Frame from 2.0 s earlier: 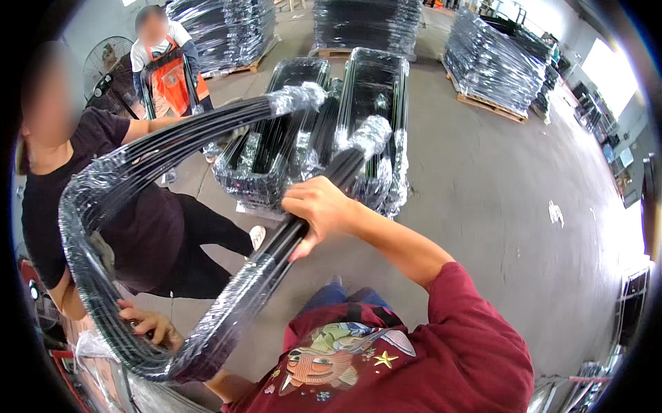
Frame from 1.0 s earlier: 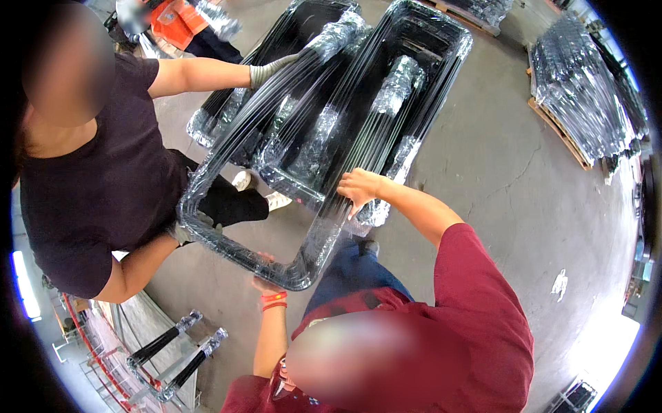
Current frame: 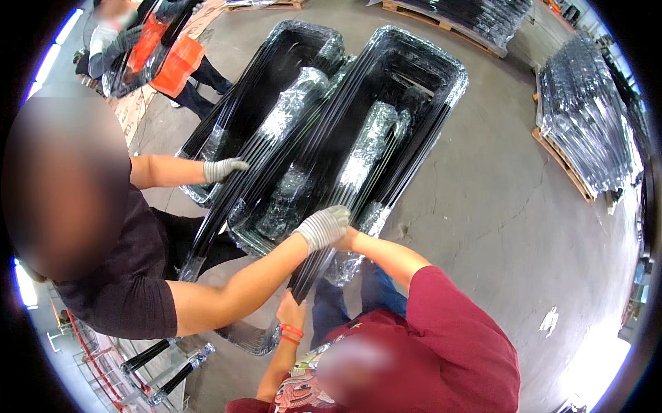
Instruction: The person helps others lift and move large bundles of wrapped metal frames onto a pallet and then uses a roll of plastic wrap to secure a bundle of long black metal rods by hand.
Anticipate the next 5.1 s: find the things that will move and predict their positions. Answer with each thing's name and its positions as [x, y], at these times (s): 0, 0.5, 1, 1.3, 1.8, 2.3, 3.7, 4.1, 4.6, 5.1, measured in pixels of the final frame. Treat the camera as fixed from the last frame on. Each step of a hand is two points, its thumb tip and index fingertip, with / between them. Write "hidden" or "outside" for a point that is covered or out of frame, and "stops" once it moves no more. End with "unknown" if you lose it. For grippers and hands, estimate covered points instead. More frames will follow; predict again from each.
wrapped bundle of black U-shaped metal frames: [345, 191] [354, 182] [376, 139] [374, 162] [367, 168] [360, 175] [379, 139] [378, 142] [378, 155] [382, 152]
left hand: [305, 301]/[290, 291] [309, 310]/[297, 305] [318, 252]/[304, 246] [336, 253]/[319, 229] [327, 252]/[319, 226] [311, 275]/[296, 263] [350, 235]/[326, 213] [333, 255]/[315, 240] [345, 259]/[325, 244] [350, 249]/[337, 236]
right hand: [327, 243]/[320, 240] [334, 257]/[315, 245] [354, 200]/[332, 175] [359, 197]/[346, 180] [354, 196]/[347, 188] [337, 210]/[332, 206] [391, 98]/[415, 88] [388, 104]/[411, 91] [388, 107]/[409, 97] [394, 100]/[416, 89]

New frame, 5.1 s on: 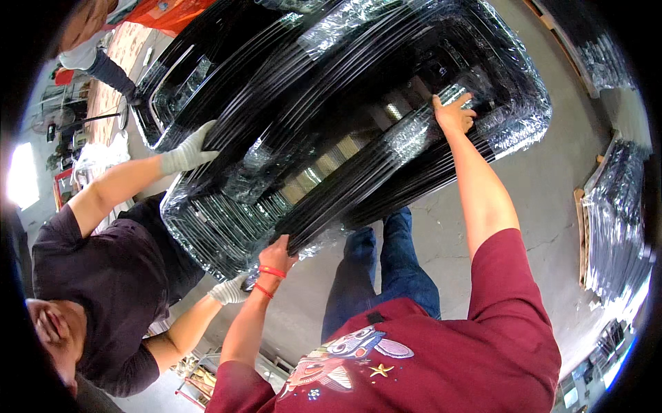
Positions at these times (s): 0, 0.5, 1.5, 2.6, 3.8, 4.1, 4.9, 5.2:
wrapped bundle of black U-shaped metal frames: [374, 167] [370, 169] [406, 147] stops
left hand: [294, 254]/[285, 237] [362, 234]/[352, 204] [498, 162]/[473, 133] [531, 137]/[512, 118] [508, 156]/[493, 129] [507, 183]/[500, 157] [460, 359]/[455, 353] [456, 357]/[452, 350]
right hand: [434, 95]/[472, 94] [395, 179]/[406, 156] [536, 112]/[538, 96] [528, 100]/[522, 103] [538, 127]/[534, 95] [515, 141]/[508, 121] [457, 301]/[443, 294] [474, 312]/[465, 304]

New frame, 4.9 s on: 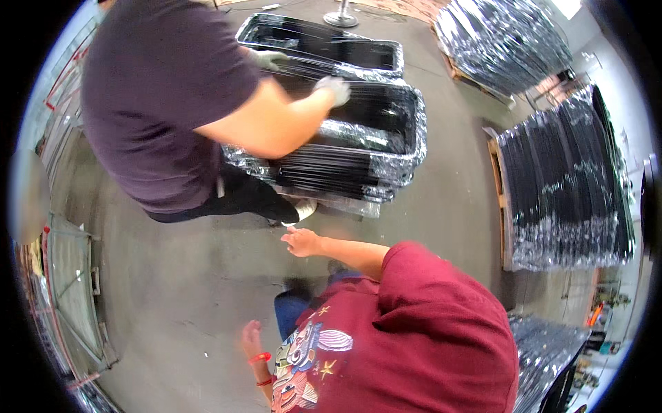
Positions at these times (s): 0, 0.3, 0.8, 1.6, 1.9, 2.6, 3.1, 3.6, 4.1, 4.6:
left hand: [254, 329]/[253, 322] [252, 323]/[252, 314] [398, 263]/[399, 259] [418, 143]/[401, 128] [414, 153]/[399, 138] [460, 165]/[454, 163] [483, 172]/[480, 171] [454, 155]/[449, 155] [429, 147]/[421, 152] [458, 159]/[452, 161]
right hand: [289, 251]/[282, 240] [295, 275]/[292, 267] [436, 256]/[434, 245] [424, 157]/[418, 157] [430, 132]/[422, 126] [429, 137]/[418, 128] [451, 154]/[434, 152] [422, 135]/[418, 138] [419, 150]/[415, 161] [440, 150]/[432, 154]

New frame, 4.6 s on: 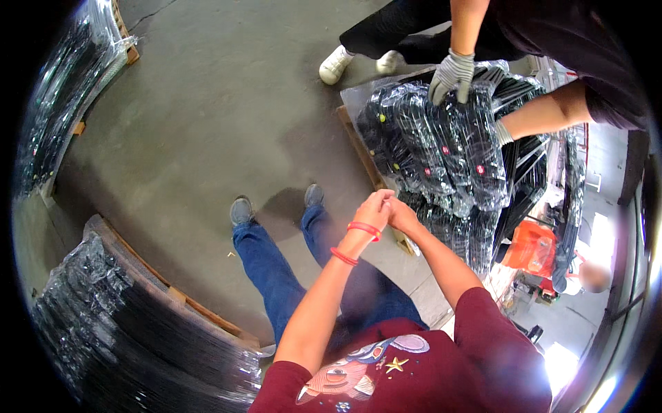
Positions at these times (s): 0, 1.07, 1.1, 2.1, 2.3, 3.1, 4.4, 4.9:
left hand: [386, 203]/[389, 190] [432, 316]/[434, 309] [434, 317]/[436, 310] [478, 220]/[484, 217] [496, 189]/[504, 187] [468, 180]/[484, 159] [427, 201]/[445, 187] [445, 192]/[462, 181]
right hand: [380, 211]/[380, 197] [444, 341]/[446, 329] [441, 343]/[443, 331] [458, 225]/[448, 214] [450, 217]/[441, 213] [485, 202]/[499, 192] [450, 292]/[452, 281] [466, 262]/[470, 250]

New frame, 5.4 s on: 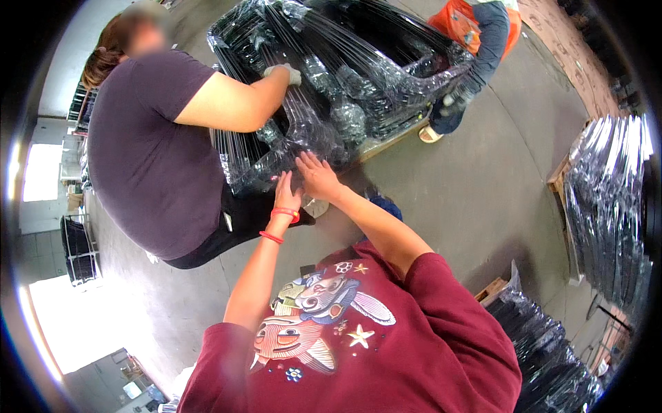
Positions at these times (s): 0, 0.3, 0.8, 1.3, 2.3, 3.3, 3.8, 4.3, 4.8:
wrapped bundle of black U-shaped metal frames: hidden hidden hidden hidden [333, 27] [327, 36] [317, 35] [331, 54] [330, 51]
left hand: [299, 190]/[289, 171] [296, 181]/[285, 161] [300, 177]/[291, 158] [306, 193]/[298, 177] [399, 106]/[407, 108] [349, 84]/[357, 84] [338, 87]/[345, 88] [352, 106]/[361, 108] [348, 91]/[368, 88]
right hand: [306, 186]/[300, 158] [300, 178]/[296, 154] [298, 170]/[290, 143] [330, 184]/[323, 162] [446, 83]/[433, 80] [412, 68]/[399, 68] [393, 93]/[390, 87] [414, 92]/[410, 96] [427, 60]/[410, 69]

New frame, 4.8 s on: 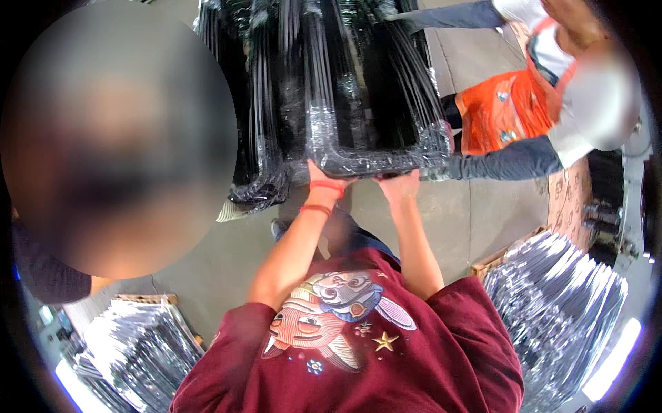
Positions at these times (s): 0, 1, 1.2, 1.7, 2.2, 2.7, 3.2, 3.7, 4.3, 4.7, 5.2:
left hand: [309, 158]/[336, 156] [349, 182]/[359, 149] [354, 180]/[362, 149] [289, 249]/[292, 235] [259, 303]/[253, 290] [273, 360]/[266, 352] [257, 397]/[251, 391] [251, 391]/[246, 383] [248, 395]/[244, 388] [223, 387]/[218, 380] [165, 375]/[162, 369]
right hand: [417, 164]/[393, 156] [360, 175]/[376, 145] [364, 176]/[379, 144] [375, 231]/[373, 218] [295, 252]/[284, 239] [270, 368]/[263, 363] [263, 399]/[254, 393] [272, 392]/[263, 383] [257, 400]/[248, 391] [221, 389]/[215, 381] [154, 374]/[151, 368]

